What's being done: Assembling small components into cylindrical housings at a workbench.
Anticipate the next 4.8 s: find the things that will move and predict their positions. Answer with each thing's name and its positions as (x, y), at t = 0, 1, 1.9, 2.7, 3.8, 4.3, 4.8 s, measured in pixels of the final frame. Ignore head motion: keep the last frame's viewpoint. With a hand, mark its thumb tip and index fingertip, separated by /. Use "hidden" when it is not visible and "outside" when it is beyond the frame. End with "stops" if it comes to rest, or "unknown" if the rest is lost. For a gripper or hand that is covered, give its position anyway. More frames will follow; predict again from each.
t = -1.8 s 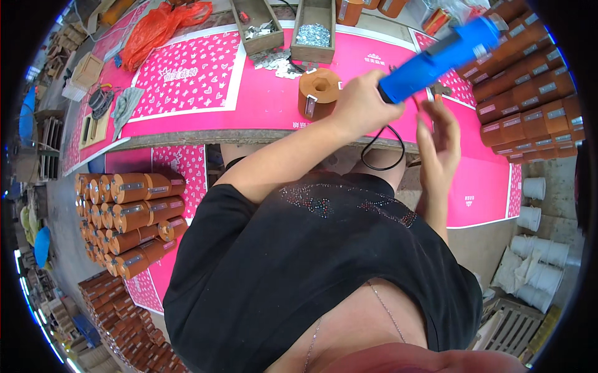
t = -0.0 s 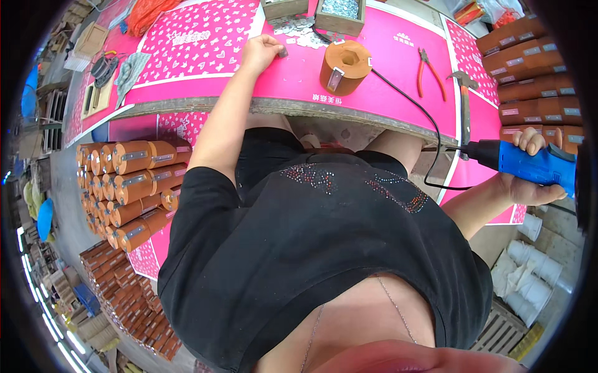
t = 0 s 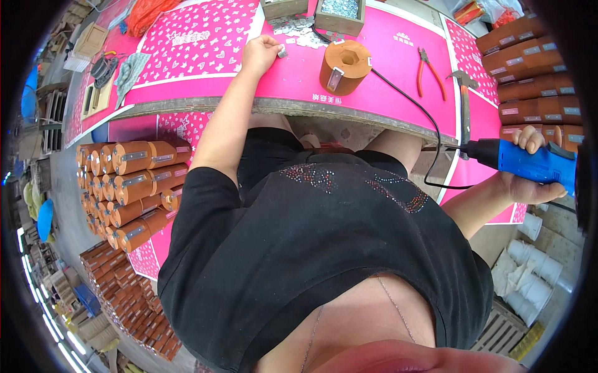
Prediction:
blue electric screwdriver: (525, 161) (512, 153) (504, 134) (500, 128) (500, 124) (510, 134) (508, 131)
brown cylindrical housing: (345, 67) (345, 67) (345, 67) (352, 71) (358, 71) stops
small metal plate: (281, 52) (335, 60) (336, 69) (343, 79) (352, 81) stops
left hand: (283, 48)/(277, 45) (336, 59)/(336, 56) (332, 74)/(342, 60) (344, 83)/(348, 70) (358, 89)/(356, 73) (354, 88)/(354, 72) (353, 91)/(352, 75)
right hand: (562, 202)/(555, 128) (537, 157)/(530, 106) (527, 135)/(513, 88) (527, 133)/(513, 85) (524, 133)/(518, 83) (539, 159)/(543, 106) (537, 156)/(544, 104)

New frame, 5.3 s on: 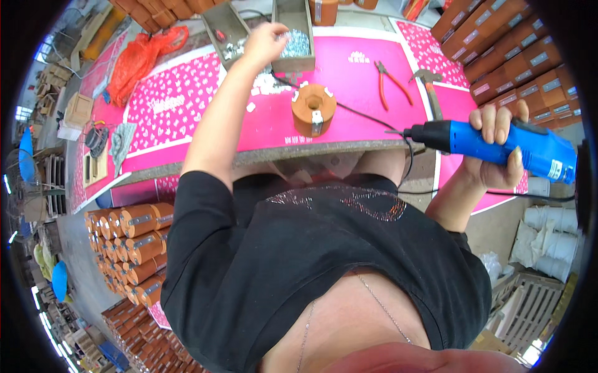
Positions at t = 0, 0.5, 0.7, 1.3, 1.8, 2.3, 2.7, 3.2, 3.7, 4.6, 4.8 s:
blue electric screwdriver: (492, 145) (511, 175) (508, 169) (464, 111) (461, 117) (466, 132) (465, 135) (471, 125) (475, 119) (472, 104) (475, 96)
small silver screw: hidden hidden hidden (320, 103) (321, 112) (333, 132) (336, 139) hidden hidden hidden hidden
left hand: (286, 40)/(284, 33) (286, 52)/(291, 52) (287, 48)/(290, 48) (317, 105)/(321, 107) (317, 114)/(320, 119) (327, 131)/(329, 138) (331, 140)/(334, 148) (322, 115)/(321, 125) (290, 45)/(282, 44) (129, 135)/(118, 137) (125, 146)/(120, 147)
right hand: (516, 162)/(520, 97) (522, 188)/(533, 139) (520, 182)/(530, 133) (508, 130)/(506, 70) (506, 137)/(500, 78) (508, 165)/(510, 94) (509, 175)/(515, 107) (507, 147)/(505, 84) (508, 139)/(503, 79) (512, 108)/(497, 53) (519, 108)/(506, 49)

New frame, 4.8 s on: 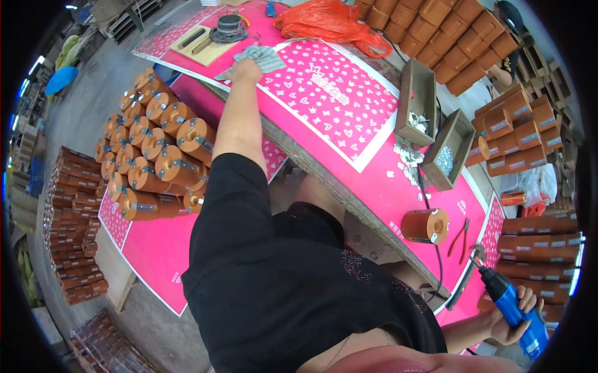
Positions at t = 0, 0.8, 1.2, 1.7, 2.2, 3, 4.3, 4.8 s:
blue electric screwdriver: (513, 308) (468, 225) (459, 233) (455, 239) (460, 237) (457, 261) (461, 268) (455, 246)
blue-grey patterned cloth: (259, 61) (351, 211) (365, 228) (362, 221) (360, 239) (362, 265) (365, 262) (363, 252)
left hand: (258, 66)/(251, 60) (334, 172)/(356, 168) (356, 204)/(369, 198) (363, 210)/(364, 205) (352, 212)/(366, 208) (361, 240)/(372, 248) (374, 257)/(378, 247) (355, 237)/(371, 227)
right hand: (523, 326)/(539, 300) (486, 237)/(501, 197) (471, 241)/(487, 206) (467, 262)/(490, 221) (484, 257)/(501, 216) (473, 284)/(499, 253) (479, 289)/(498, 253) (480, 261)/(488, 225)

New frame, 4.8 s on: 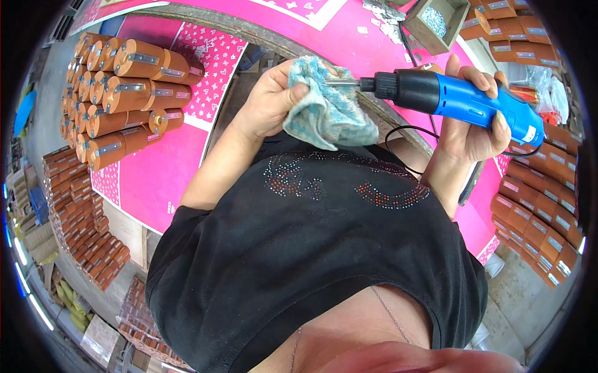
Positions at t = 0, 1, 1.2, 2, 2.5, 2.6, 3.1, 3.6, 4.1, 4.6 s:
blue electric screwdriver: (462, 100) (457, 101) (456, 97) (457, 100) (468, 102) (465, 100) (461, 107) (485, 102) (466, 100) (478, 103)
blue-grey patterned cloth: (325, 107) (316, 107) (314, 96) (330, 93) (312, 94) (319, 96) (331, 108) (308, 62) (331, 94) (315, 97)
left hand: (303, 84)/(328, 71) (305, 104)/(326, 93) (310, 98)/(317, 75) (326, 97)/(336, 79) (307, 91)/(311, 68) (315, 95)/(317, 68) (336, 106)/(332, 90) (303, 47)/(295, 29) (329, 83)/(327, 58) (306, 72)/(310, 58)
right hand: (504, 127)/(505, 77) (497, 108)/(482, 75) (496, 105)/(480, 74) (496, 103)/(481, 69) (510, 111)/(497, 73) (506, 109)/(494, 71) (497, 120)/(491, 73) (521, 137)/(532, 91) (508, 123)/(507, 75) (521, 130)/(518, 85)

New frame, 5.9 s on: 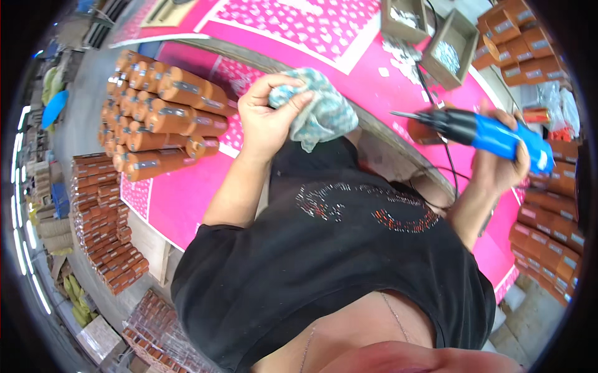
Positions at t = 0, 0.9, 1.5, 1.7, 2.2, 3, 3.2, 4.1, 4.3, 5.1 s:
blue electric screwdriver: (491, 134) (528, 305) (499, 330) (497, 333) (508, 312) (533, 221) (531, 221) (527, 240) (525, 243) (540, 233)
blue-grey patterned cloth: (318, 109) (266, 44) (233, 11) stops
small silver screw: hidden hidden hidden hidden hidden (460, 119) (459, 118) (466, 151) (467, 156) (445, 188)
left hand: (308, 97)/(297, 85) outside (434, 54)/(439, 56) (429, 51)/(432, 54) (438, 57)/(437, 52) (455, 104)/(460, 109) (455, 105)/(461, 111) (463, 138)/(470, 142) (463, 145)/(466, 149) (441, 187)/(439, 190)
right hand: (521, 150)/(513, 110) (520, 342)/(533, 330) (499, 357)/(517, 342) (498, 359)/(515, 345) (511, 342)/(531, 322) (543, 251)/(567, 226) (540, 253)/(565, 228) (533, 280)/(564, 254) (532, 284)/(562, 257) (537, 243)/(549, 197)

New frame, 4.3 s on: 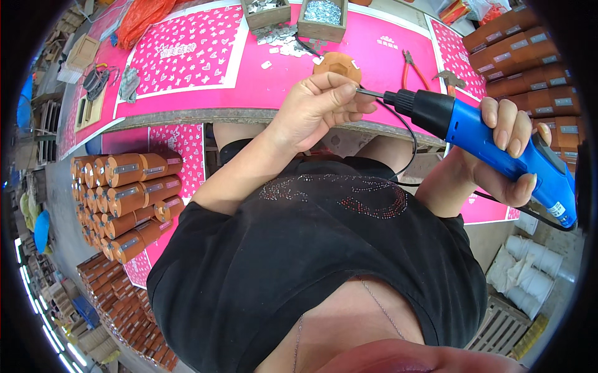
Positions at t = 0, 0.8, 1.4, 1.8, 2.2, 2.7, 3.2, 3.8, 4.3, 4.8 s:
blue electric screwdriver: (489, 143) (504, 120) (525, 188) (500, 222) (493, 239) (462, 190) (444, 109) (436, 114) (461, 96) (472, 91)
small metal plate: (266, 64) (266, 64) (266, 64) (266, 64) (266, 64) (266, 64) (266, 64) (266, 64) (266, 70) (307, 68)
small silver screw: (358, 90) (367, 135) hidden hidden hidden hidden (315, 152) (323, 141) (347, 105) (350, 86)
left hand: (344, 82)/(355, 84) (362, 136)/(363, 141) (388, 190)/(392, 190) (379, 194)/(380, 190) (362, 199)/(361, 193) (325, 179)/(324, 178) (311, 151)/(311, 156) (323, 136)/(330, 128) (269, 71)/(266, 65) (301, 66)/(304, 61)
right hand: (529, 189)/(552, 132) (506, 135)/(489, 71) (507, 190)/(514, 168) (494, 208)/(501, 198) (481, 229)/(498, 210) (422, 186)/(451, 126) (433, 134)/(439, 56) (478, 136)/(471, 46) (518, 126)/(506, 52) (518, 120)/(511, 49)

